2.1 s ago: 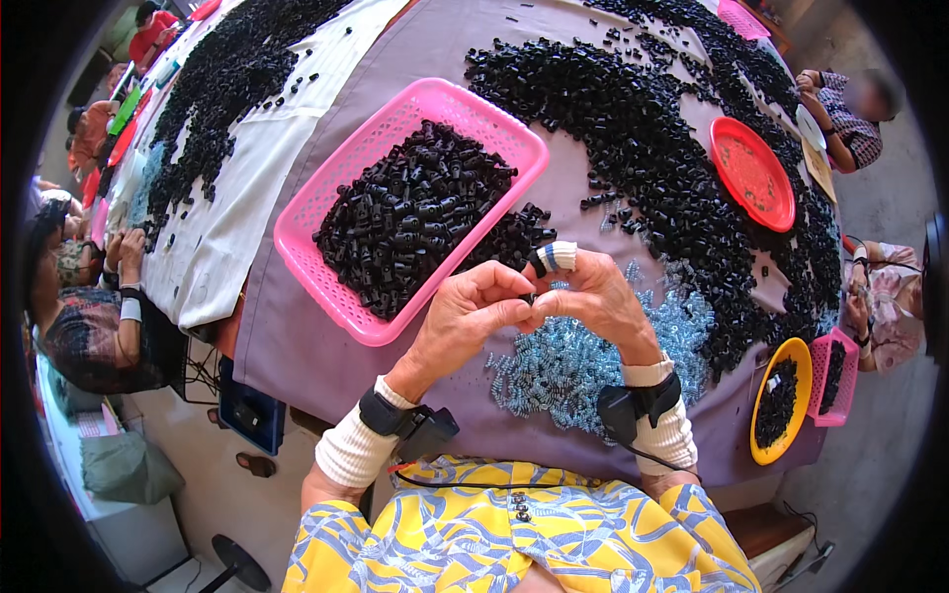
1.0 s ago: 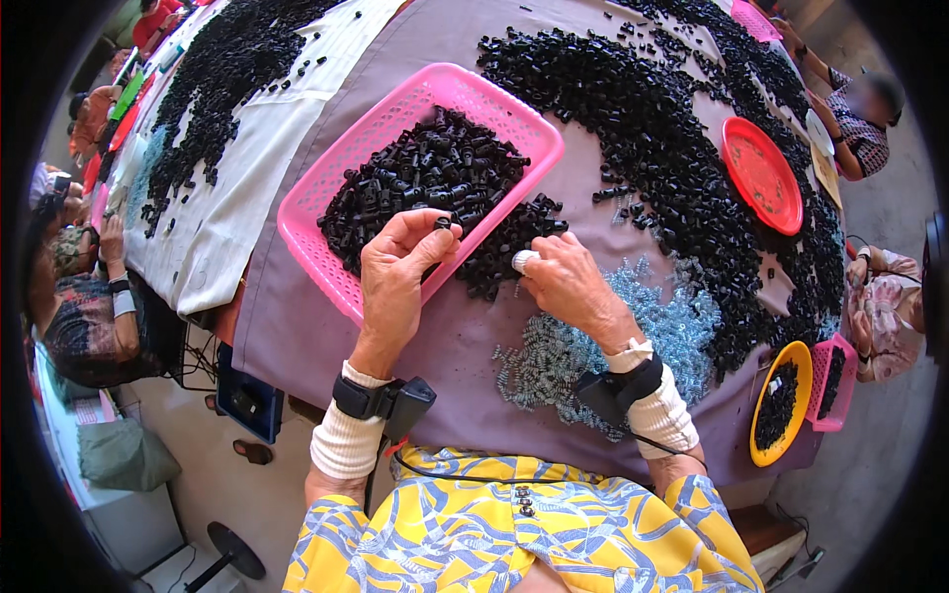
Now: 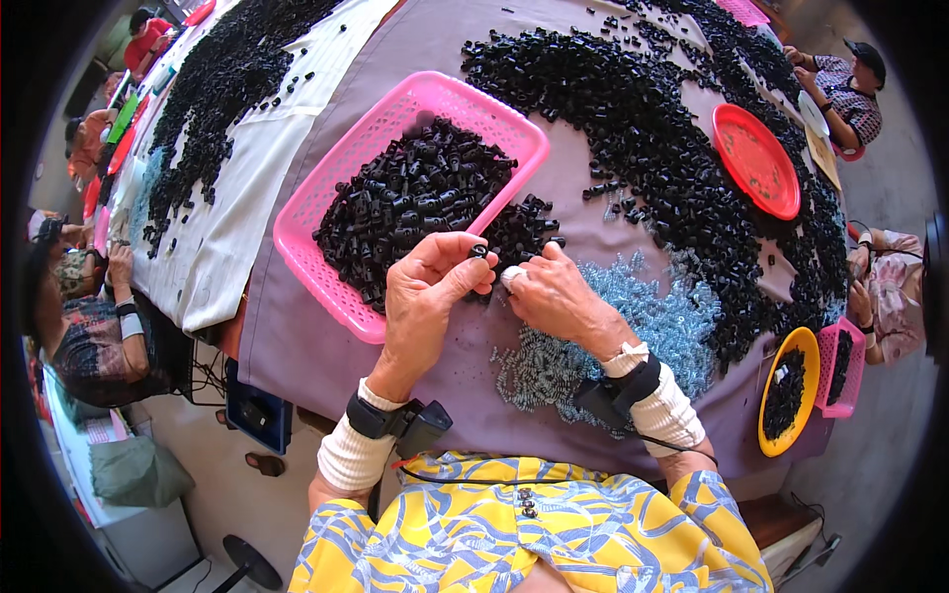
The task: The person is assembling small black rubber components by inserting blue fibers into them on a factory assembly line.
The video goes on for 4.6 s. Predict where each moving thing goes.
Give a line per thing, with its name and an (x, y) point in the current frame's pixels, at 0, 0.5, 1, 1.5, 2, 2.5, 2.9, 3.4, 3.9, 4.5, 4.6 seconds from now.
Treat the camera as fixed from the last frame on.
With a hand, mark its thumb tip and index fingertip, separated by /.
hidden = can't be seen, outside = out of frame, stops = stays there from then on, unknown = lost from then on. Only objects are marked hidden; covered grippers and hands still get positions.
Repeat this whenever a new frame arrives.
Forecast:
small black rubber component: (480, 252) (511, 267) (517, 258) (516, 260) (517, 258) (526, 256) (533, 256) (531, 255) (533, 257) stops
right hand: (519, 293)/(518, 289) (540, 290)/(540, 275) (539, 276)/(551, 261) (549, 275)/(555, 272) (545, 277)/(554, 273) (558, 263)/(568, 253) (548, 265)/(560, 256) (553, 267)/(558, 260) (554, 270)/(559, 257) (553, 279)/(555, 268) (552, 280)/(554, 269)

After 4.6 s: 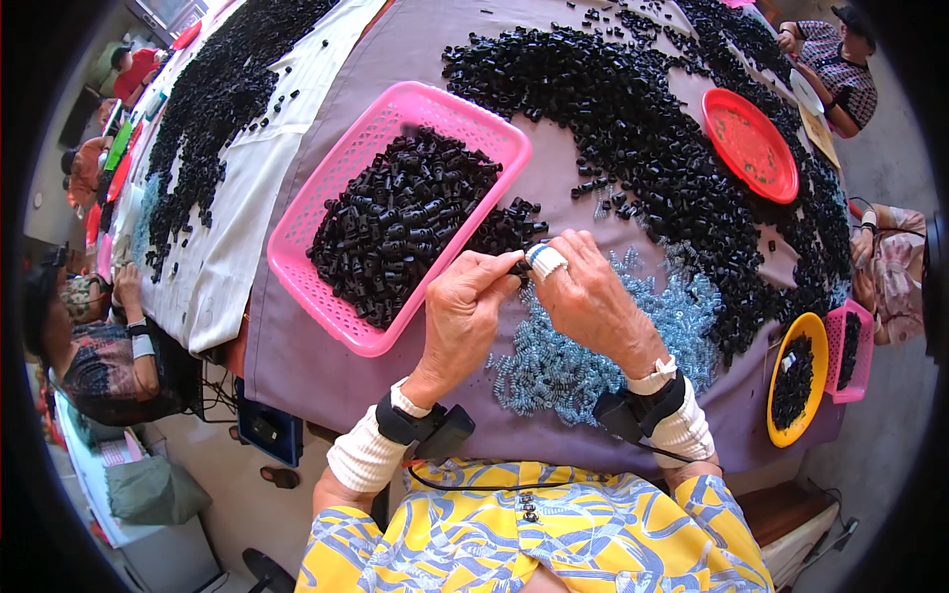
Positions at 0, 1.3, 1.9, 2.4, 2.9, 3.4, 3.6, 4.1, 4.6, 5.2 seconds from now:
small black rubber component: hidden hidden hidden hidden hidden hidden (514, 272) (470, 269) (498, 279) (505, 304)
left hand: (509, 283)/(517, 254) (502, 268)/(527, 276) (497, 269)/(520, 274) (452, 255)/(463, 256) (397, 259)/(387, 241) (498, 280)/(495, 265) (501, 275)/(506, 265) (451, 268)/(466, 255) (483, 282)/(490, 266) (498, 307)/(505, 291)
right hand: (542, 283)/(544, 273) (513, 297)/(530, 272) (511, 297)/(523, 276) (528, 278)/(542, 241) (531, 281)/(536, 276) (529, 278)/(534, 268) (526, 278)/(531, 265) (500, 314)/(500, 312) (515, 287)/(522, 272) (516, 302)/(523, 288)

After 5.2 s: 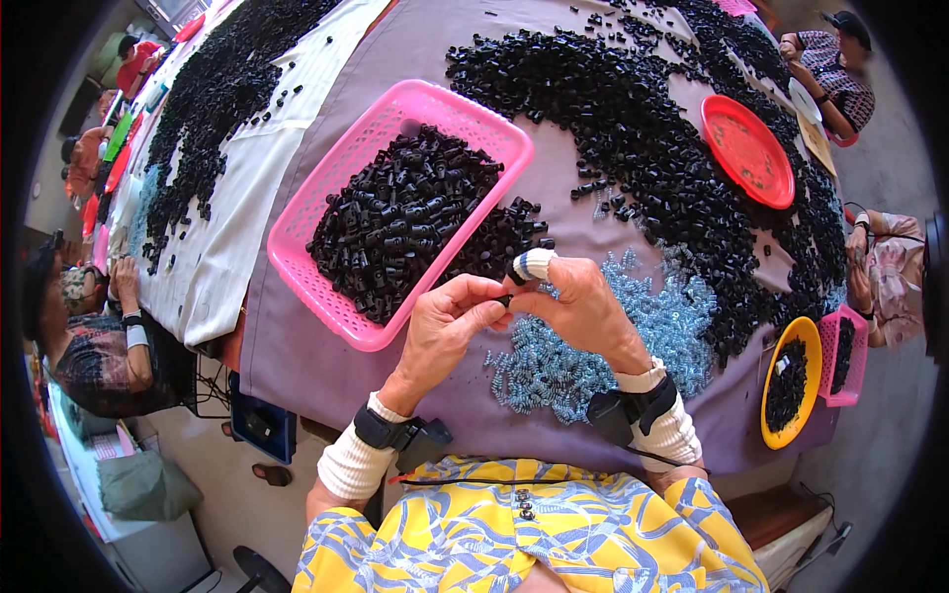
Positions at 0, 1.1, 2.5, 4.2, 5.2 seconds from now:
small black rubber component: (504, 301) (455, 251) (416, 242) (508, 259) (501, 253)
left hand: (497, 304)/(505, 289) (448, 260)/(453, 241) (410, 247)/(414, 233) (508, 272)/(508, 247) (500, 269)/(502, 238)
right hand: (516, 300)/(522, 285) (549, 253)/(552, 230) (526, 295)/(531, 284) (540, 263)/(552, 256) (519, 263)/(526, 249)

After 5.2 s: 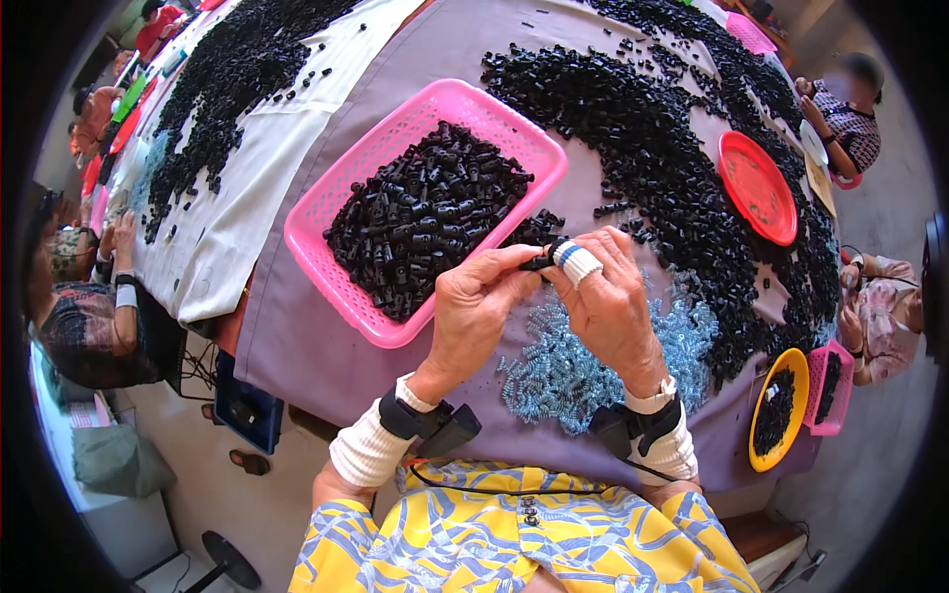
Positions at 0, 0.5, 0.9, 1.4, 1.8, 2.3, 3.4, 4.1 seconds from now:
left hand: (530, 278)/(535, 248) (531, 281)/(537, 251) (525, 280)/(535, 251) (511, 280)/(520, 258) (510, 266)/(525, 257) (511, 264)/(535, 272) (516, 266)/(539, 278) (420, 237)/(418, 229)
right hand: (551, 274)/(560, 261) (555, 277)/(563, 258) (557, 286)/(561, 269) (540, 289)/(542, 275) (526, 278)/(543, 265) (525, 287)/(547, 270) (534, 293)/(549, 276) (584, 280)/(594, 263)

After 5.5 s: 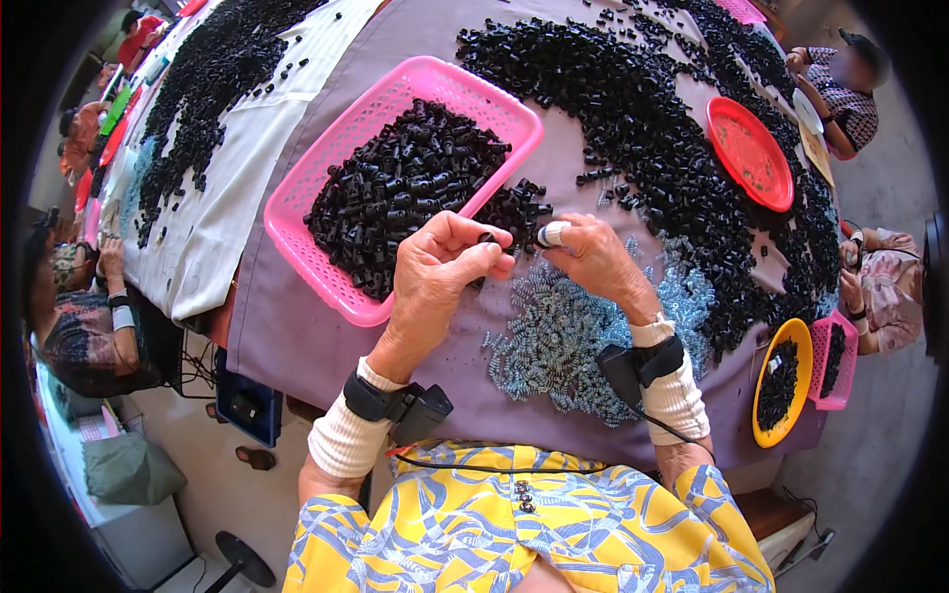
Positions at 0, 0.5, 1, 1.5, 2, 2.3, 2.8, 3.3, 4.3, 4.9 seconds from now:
small black rubber component: (488, 240) (491, 244) (504, 256) (494, 238) (455, 220) (497, 242) (503, 240) (504, 239) (513, 238) (513, 238)
left hand: (492, 243)/(492, 233) (493, 254)/(495, 237) (505, 266)/(511, 244) (491, 249)/(496, 224) (461, 228)/(462, 208) (502, 248)/(504, 237) (506, 246)/(513, 234) (503, 245)/(514, 233) (511, 250)/(518, 227) (508, 253)/(512, 226)
right hand: (545, 251)/(548, 241) (546, 250)/(547, 246) (524, 258)/(528, 242) (521, 237)/(527, 225) (530, 251)/(535, 240) (530, 263)/(536, 250) (518, 257)/(528, 233) (520, 260)/(528, 236) (533, 244)/(543, 230) (527, 249)/(534, 236)

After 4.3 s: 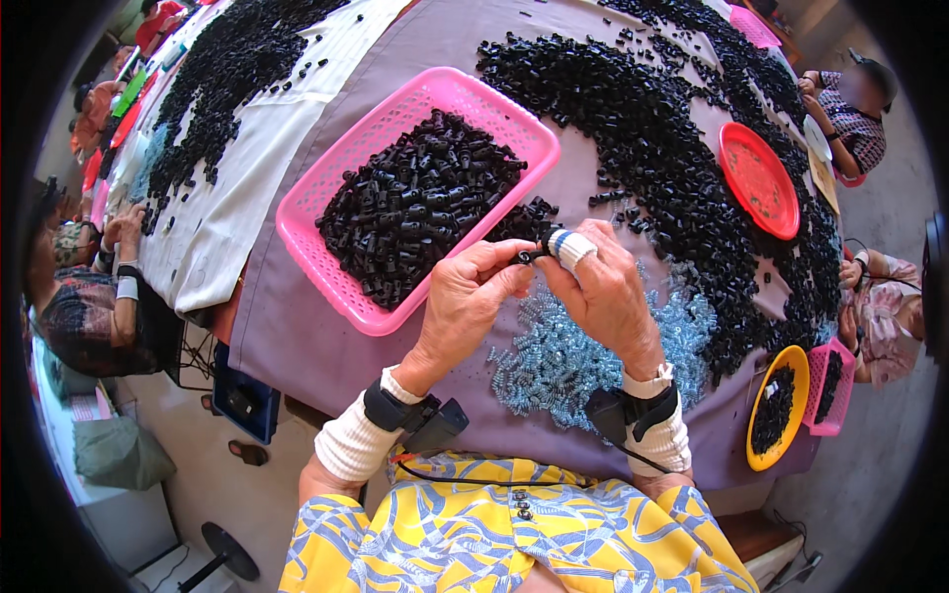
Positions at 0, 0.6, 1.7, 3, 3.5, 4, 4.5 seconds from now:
small black rubber component: (525, 258) (525, 258) (521, 262) (523, 260) (529, 264) (529, 272) (522, 281)
left hand: (522, 269)/(530, 247) (519, 272)/(524, 245) (511, 272)/(521, 250) (516, 268)/(521, 251) (516, 273)/(522, 256) (514, 268)/(533, 272) (507, 270)/(529, 281)
right hand: (545, 265)/(555, 251) (538, 269)/(546, 257) (545, 278)/(544, 266) (541, 278)/(546, 272) (532, 282)/(547, 270) (526, 285)/(546, 271) (520, 292)/(542, 279)

